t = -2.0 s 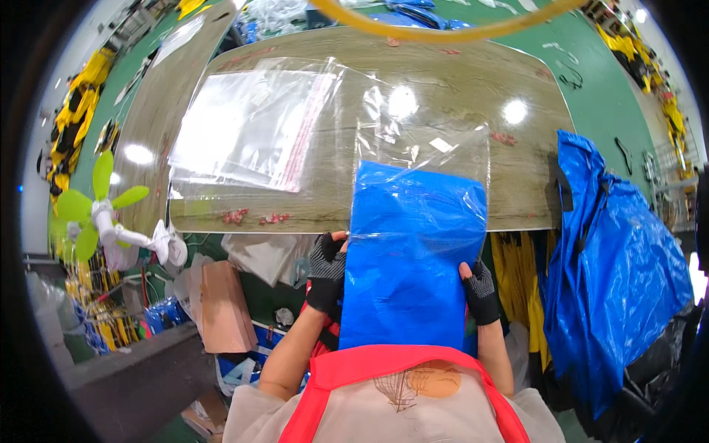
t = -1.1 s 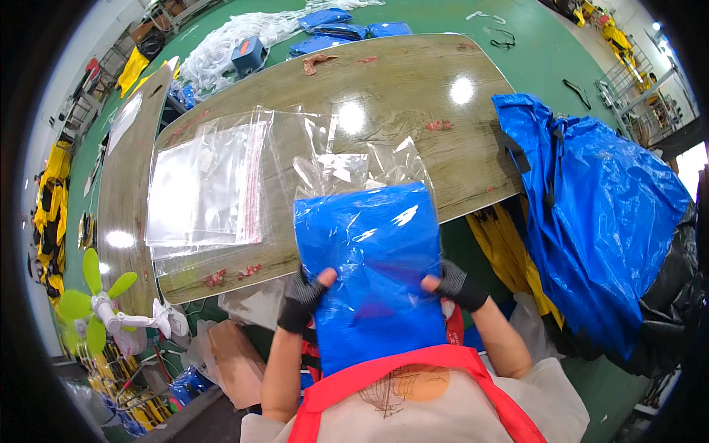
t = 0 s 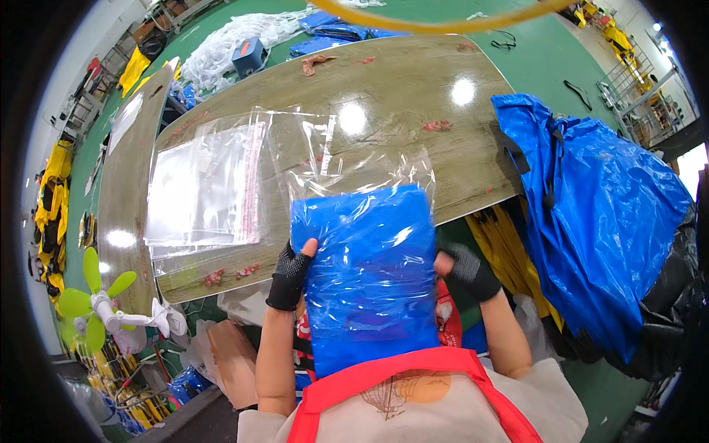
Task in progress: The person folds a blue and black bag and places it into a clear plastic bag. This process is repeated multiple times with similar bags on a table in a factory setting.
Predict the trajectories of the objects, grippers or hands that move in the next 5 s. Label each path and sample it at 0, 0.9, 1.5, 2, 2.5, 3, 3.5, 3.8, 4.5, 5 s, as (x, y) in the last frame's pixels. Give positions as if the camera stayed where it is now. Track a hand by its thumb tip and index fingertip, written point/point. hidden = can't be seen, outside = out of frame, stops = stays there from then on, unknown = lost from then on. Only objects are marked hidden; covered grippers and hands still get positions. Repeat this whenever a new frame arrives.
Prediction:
blue and black bag: (368, 277) (344, 204) (363, 165) (397, 59) (396, 167) (371, 240) (385, 242) (378, 243) (369, 240) (374, 235)
clear plastic bag: (366, 244) (304, 187) (350, 160) (384, 52) (397, 164) (371, 227) (383, 229) (376, 231) stops
thin adhesive backing strip: hidden hidden hidden hidden hidden hidden hidden hidden (362, 129) (375, 103)
left hand: (309, 244)/(312, 234) (364, 283)/(355, 274) (517, 285)/(526, 235) (450, 280)/(454, 246) (368, 191)/(303, 109) (303, 149)/(312, 158) (306, 139)/(318, 144) (290, 138)/(313, 151) (263, 153)/(284, 155) (247, 213)/(264, 205)
right hand: (423, 261)/(418, 244) (427, 252)/(440, 203) (459, 210)/(444, 190) (514, 114)/(510, 99) (550, 133)/(549, 114) (436, 129)/(435, 131) (317, 141)/(320, 137) (311, 145)/(318, 137) (444, 103)/(435, 108) (486, 185)/(467, 174)

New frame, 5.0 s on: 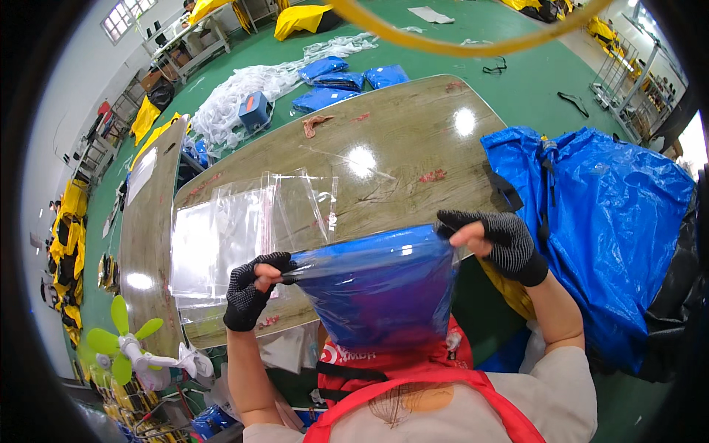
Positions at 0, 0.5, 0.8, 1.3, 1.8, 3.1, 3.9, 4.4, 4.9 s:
blue and black bag: (377, 288) (402, 296) (429, 307) (376, 43) hidden hidden (413, 65) stops
clear plastic bag: (377, 286) (402, 296) (429, 307) (376, 43) hidden hidden (413, 65) stops
blue and black bag: (604, 233) (604, 233) (604, 233) (631, 244) (585, 213) (339, 173) (354, 266) (362, 240) (370, 249)
left hand: (267, 278)/(280, 270) (373, 260)/(350, 238) (406, 288)/(381, 255) (271, 68)/(279, 69) (410, 111)/(409, 114) (339, 231)/(336, 201) (222, 368)/(208, 360) (286, 292)/(262, 266) (282, 292)/(263, 267)
right hand: (465, 242)/(449, 233) (466, 276)/(453, 258) (455, 269)/(452, 226) (573, 153)/(568, 156) (360, 345)/(349, 331) (376, 68)/(363, 50) (471, 254)/(444, 230) (461, 129)/(460, 108) (482, 242)/(461, 200)

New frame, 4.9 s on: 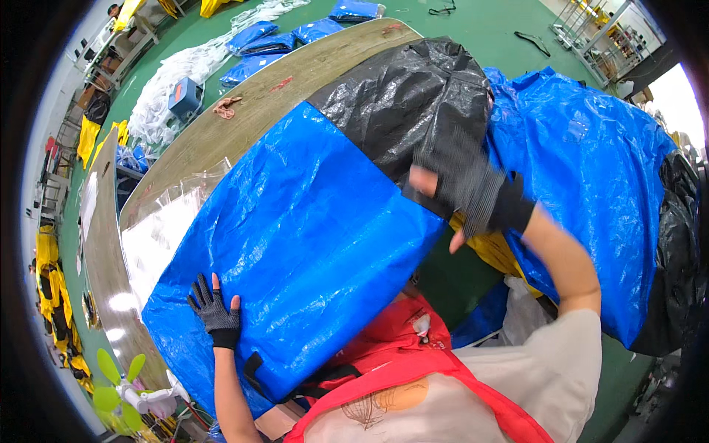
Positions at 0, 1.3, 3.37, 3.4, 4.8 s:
blue and black bag: (321, 227) (278, 295) (253, 304) (255, 308) (289, 300)
left hand: (238, 295)/(212, 274) (240, 412)/(217, 401) (151, 369)/(152, 360) (149, 369)/(153, 361) (196, 362)/(191, 365)
right hand: (447, 216)/(416, 170) (369, 179)/(377, 155) (372, 179)/(375, 161) (372, 179)/(375, 161) (373, 192)/(373, 171)

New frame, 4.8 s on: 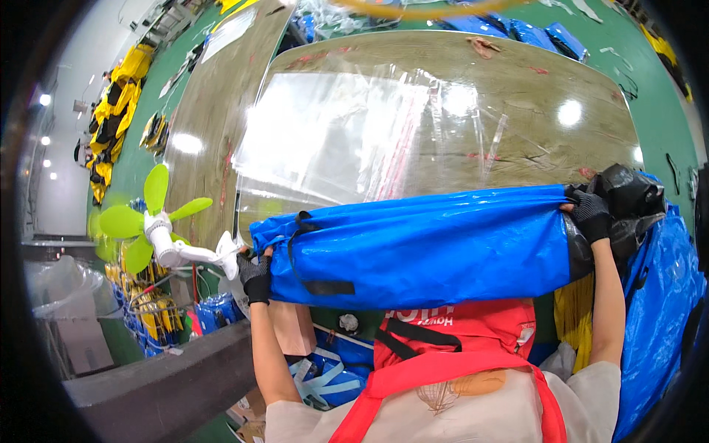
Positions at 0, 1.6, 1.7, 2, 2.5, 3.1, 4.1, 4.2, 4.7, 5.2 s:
blue and black bag: (443, 249) (492, 233) (490, 228) (488, 221) (495, 245) (491, 242) (534, 245) (579, 229) (561, 229) (552, 271)
left hand: (265, 251)/(251, 250) (531, 252)/(539, 209) (540, 247)/(548, 206) (547, 244)/(555, 204) (588, 260)/(600, 224) (436, 239)/(446, 208) (567, 275)/(548, 224) (610, 213)/(597, 195) (590, 239)/(604, 226) (581, 217)/(578, 195)
right hand: (558, 205)/(563, 190) (603, 198)/(609, 209) (605, 196)/(612, 204) (617, 237)/(627, 231) (575, 262)/(580, 250) (561, 253)/(561, 232) (504, 245)/(507, 222) (492, 256)/(495, 233) (528, 316)/(542, 293) (601, 266)/(608, 255)

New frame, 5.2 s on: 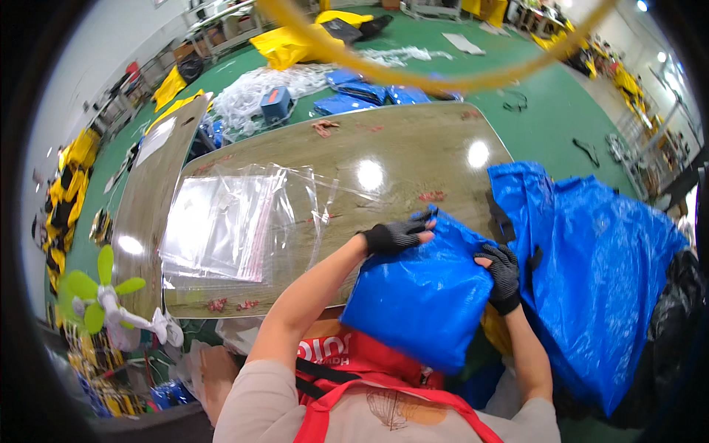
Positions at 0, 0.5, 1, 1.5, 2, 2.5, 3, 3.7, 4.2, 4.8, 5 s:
blue and black bag: (421, 293) (429, 231) (434, 242) (413, 263) (375, 295) (322, 319) (323, 321) (329, 323) (339, 321) (345, 280) (332, 266)
clear plastic bag: hidden (261, 210) (272, 215) (264, 229) (270, 231) (273, 215) (314, 218) (325, 241) (333, 273) (335, 262) (308, 254)
left hand: (426, 236)/(433, 219) (376, 214)/(370, 213) (316, 169)/(311, 164) (317, 260)/(318, 242) (292, 240)/(302, 233) (301, 283)/(291, 250) (300, 289)/(286, 260) (293, 342)/(290, 318) (283, 309)/(297, 297) (342, 359)/(335, 329) (373, 341)/(362, 319)
right hand: (480, 272)/(481, 258) (453, 267)/(460, 251) (460, 277)/(465, 267) (460, 289)/(457, 270) (425, 314)/(420, 295) (338, 226)/(349, 231) (366, 274)/(375, 272) (369, 324)/(371, 297) (389, 336)/(383, 305) (444, 334)/(417, 295) (402, 317)/(423, 273)

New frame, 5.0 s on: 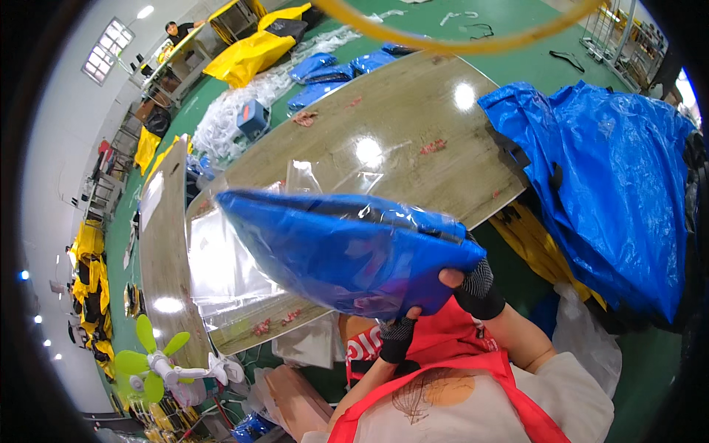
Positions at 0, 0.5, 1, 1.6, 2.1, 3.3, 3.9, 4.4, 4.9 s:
blue and black bag: (354, 253) (278, 205) (352, 77) (417, 134) (386, 201) (384, 279) (374, 274) (373, 274) (383, 276)
clear plastic bag: (327, 249) (252, 214) (328, 78) (416, 142) (383, 198) (379, 264) (370, 259) (369, 259) (377, 262)
thin adhesive backing strip: hidden hidden hidden hidden hidden hidden hidden (314, 193) (402, 98)
left hand: (420, 312)/(404, 294) (472, 258)/(462, 172) (446, 270)/(442, 253) (369, 198)/(286, 150) (268, 190)/(290, 178) (315, 200)/(326, 199) (305, 202)/(320, 202) (292, 211)/(307, 208) (280, 215)/(299, 212)
right hand: (440, 279)/(446, 227) (465, 204)/(477, 169) (529, 100)/(518, 87) (563, 92)/(515, 72) (457, 102)/(444, 104) (329, 201)/(332, 196) (316, 198)/(316, 192) (328, 161)/(319, 157) (407, 35)/(402, 31)

